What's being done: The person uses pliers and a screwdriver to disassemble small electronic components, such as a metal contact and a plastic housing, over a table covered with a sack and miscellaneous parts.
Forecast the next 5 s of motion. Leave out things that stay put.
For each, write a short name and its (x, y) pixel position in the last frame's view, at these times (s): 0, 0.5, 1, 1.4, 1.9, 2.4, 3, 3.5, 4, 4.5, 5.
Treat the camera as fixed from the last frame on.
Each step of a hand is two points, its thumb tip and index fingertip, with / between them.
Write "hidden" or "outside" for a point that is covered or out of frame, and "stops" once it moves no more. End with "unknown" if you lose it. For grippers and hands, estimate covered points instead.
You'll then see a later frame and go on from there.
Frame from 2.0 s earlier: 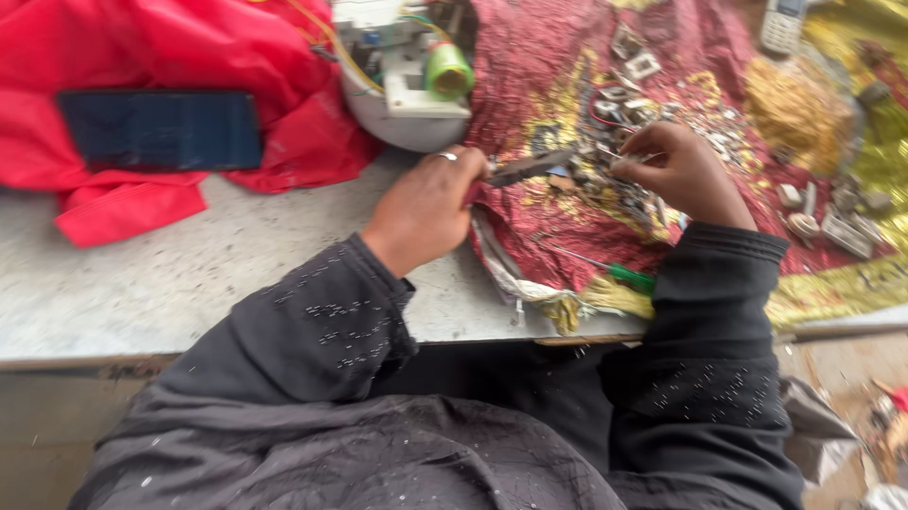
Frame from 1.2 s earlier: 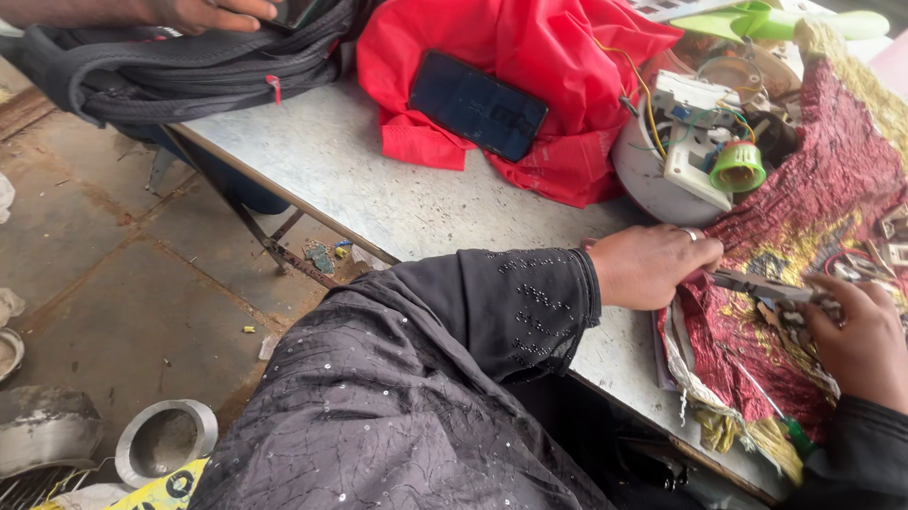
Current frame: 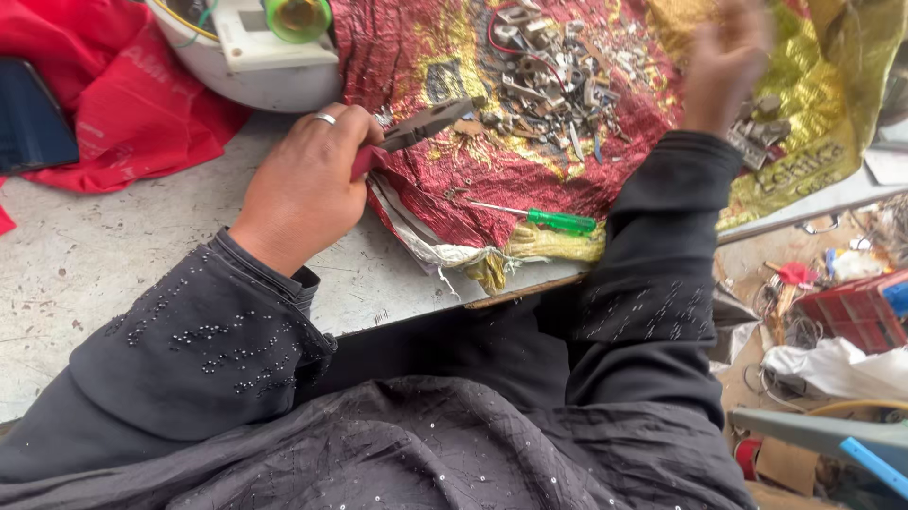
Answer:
left hand: (363, 162)/(366, 141) (358, 168)/(364, 148) (356, 171)/(363, 148) (356, 168)/(363, 146) (356, 167)/(362, 144) (363, 165)/(364, 150) (355, 170)/(362, 152) (349, 174)/(365, 151) stops
right hand: (703, 22)/outside (502, 111)/(498, 101) (501, 108)/(499, 95) (493, 130)/(487, 114) (737, 60)/(773, 39) (529, 109)/(526, 105) (534, 77)/(522, 74) (508, 95)/(516, 92) (533, 107)/(526, 99) (537, 99)/(542, 97) (537, 109)/(540, 103)

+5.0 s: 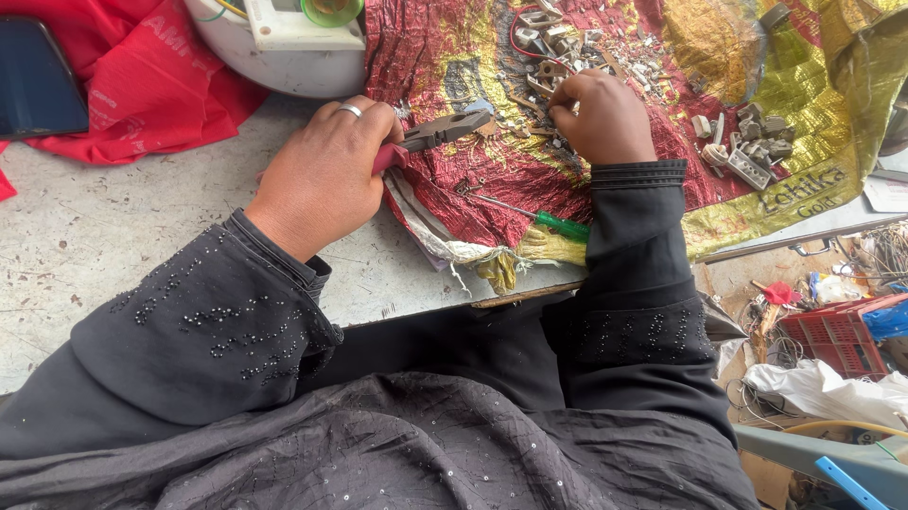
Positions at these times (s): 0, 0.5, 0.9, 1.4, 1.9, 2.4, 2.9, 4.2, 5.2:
red-handled pliers: (424, 136) (421, 139) (422, 138) (425, 141) (424, 147) (412, 158) stops
small flat gray disc: (480, 106) (480, 106) (515, 97) hidden hidden hidden hidden hidden hidden
left hand: (366, 162)/(388, 139) (364, 164)/(383, 143) (365, 166)/(385, 142) (367, 167)/(387, 143) (409, 196)/(394, 148) (440, 166)/(434, 133) (442, 170)/(439, 161) (401, 113)/(403, 100) (406, 146)/(405, 119)
right hand: (554, 109)/(557, 103) (500, 137)/(483, 105) (525, 92)/(513, 86) (499, 103)/(499, 98) (532, 82)/(538, 85) (493, 129)/(501, 126) (484, 132)/(492, 127) (532, 109)/(535, 98) (540, 143)/(534, 125)

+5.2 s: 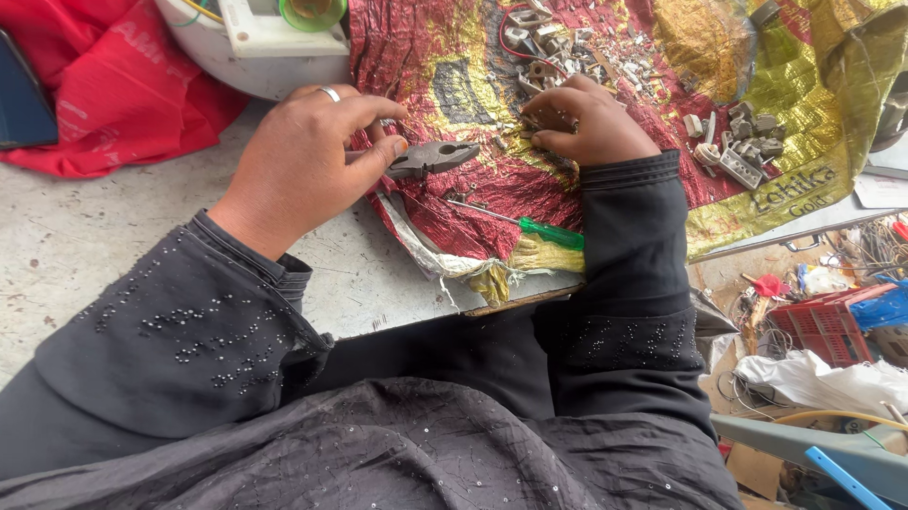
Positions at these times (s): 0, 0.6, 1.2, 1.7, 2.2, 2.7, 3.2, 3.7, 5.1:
left hand: (400, 145)/(398, 116) (399, 144)/(396, 115) (397, 147)/(399, 117) (400, 149)/(400, 119) (402, 149)/(402, 120) (492, 283)/(499, 268) (483, 405)/(476, 396) (443, 425)/(444, 418) (429, 424)/(432, 415)
right hand: (537, 137)/(531, 118) (637, 67)/(638, 59) (528, 134)/(527, 121) (568, 95)/(566, 92) (644, 71)/(648, 63) (547, 133)/(550, 124) (567, 148)/(564, 141) (579, 125)/(569, 118) (523, 125)/(521, 116)

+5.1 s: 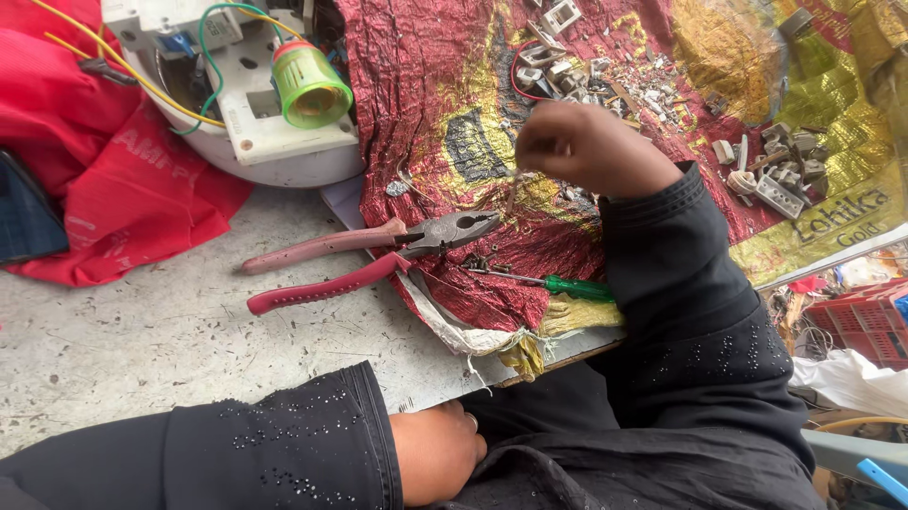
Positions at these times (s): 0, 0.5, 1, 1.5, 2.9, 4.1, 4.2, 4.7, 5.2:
small beige plastic housing with metal contact: hidden hidden hidden hidden hidden (537, 96) (531, 105) (535, 126) (557, 105)
right hand: (522, 165)/(519, 156) (546, 152)/(531, 156) (513, 131)/(489, 124) (550, 170)/(537, 180) (530, 126)/(530, 119) (546, 104)/(543, 75) (540, 115)/(530, 77) (537, 145)/(522, 105) (582, 105)/(547, 68)

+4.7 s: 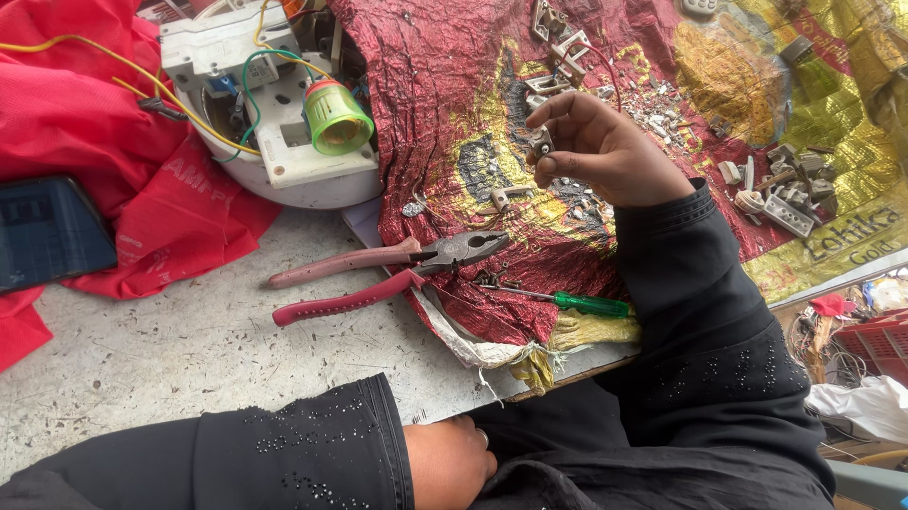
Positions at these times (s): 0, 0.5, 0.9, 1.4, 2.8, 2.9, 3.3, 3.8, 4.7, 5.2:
green-handled screwdriver: (562, 300) (562, 300) (562, 300) (562, 300) hidden hidden (578, 318) (635, 314) (564, 347) (565, 349)
small beige plastic housing with metal contact: (543, 144) (564, 124) (574, 133) (531, 146) (580, 350) (581, 366) (527, 294) (498, 248) (518, 284) (527, 304)
right hand: (546, 162)/(531, 125) (588, 125)/(554, 90) (599, 129)/(558, 108) (537, 158)/(523, 137) (600, 358)/(606, 327) (594, 366)/(602, 331) (596, 335)/(596, 309) (649, 337)/(652, 316) (602, 372)/(564, 343) (607, 366)/(569, 349)

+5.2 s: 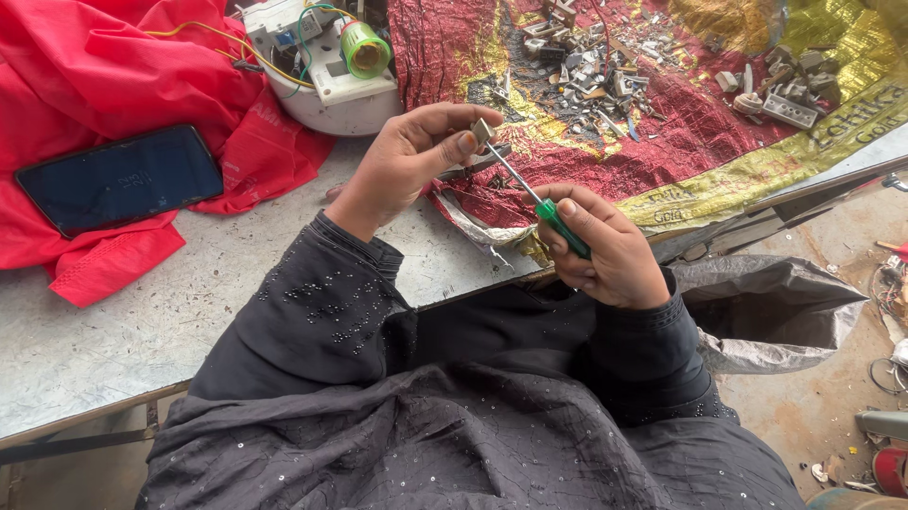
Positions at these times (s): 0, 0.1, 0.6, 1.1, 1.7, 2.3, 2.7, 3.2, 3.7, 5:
green-handled screwdriver: (545, 208) (545, 210) (550, 212) (559, 189) (551, 180) (538, 199) (552, 203) (556, 212) (559, 217) (576, 216)
small beige plastic housing with metal contact: (481, 135) (479, 135) (484, 145) (477, 149) (472, 137) (468, 130) (480, 134) (491, 143) (493, 158) (487, 164)
left hand: (472, 140)/(493, 118) (471, 144)/(493, 118) (473, 160)/(494, 129) (473, 166)/(486, 133) (459, 144)/(467, 115) (447, 119)/(464, 112) (456, 117)/(480, 117) (477, 152)/(488, 125) (478, 168)/(492, 139) (479, 179)/(489, 143)
right hand: (571, 202)/(538, 195) (573, 203)/(539, 197) (566, 212)/(538, 200) (543, 198)/(545, 175) (540, 191)/(535, 166) (529, 209)/(531, 181) (549, 211)/(544, 182) (560, 221)/(541, 189) (538, 232)/(536, 191) (545, 221)/(557, 184)

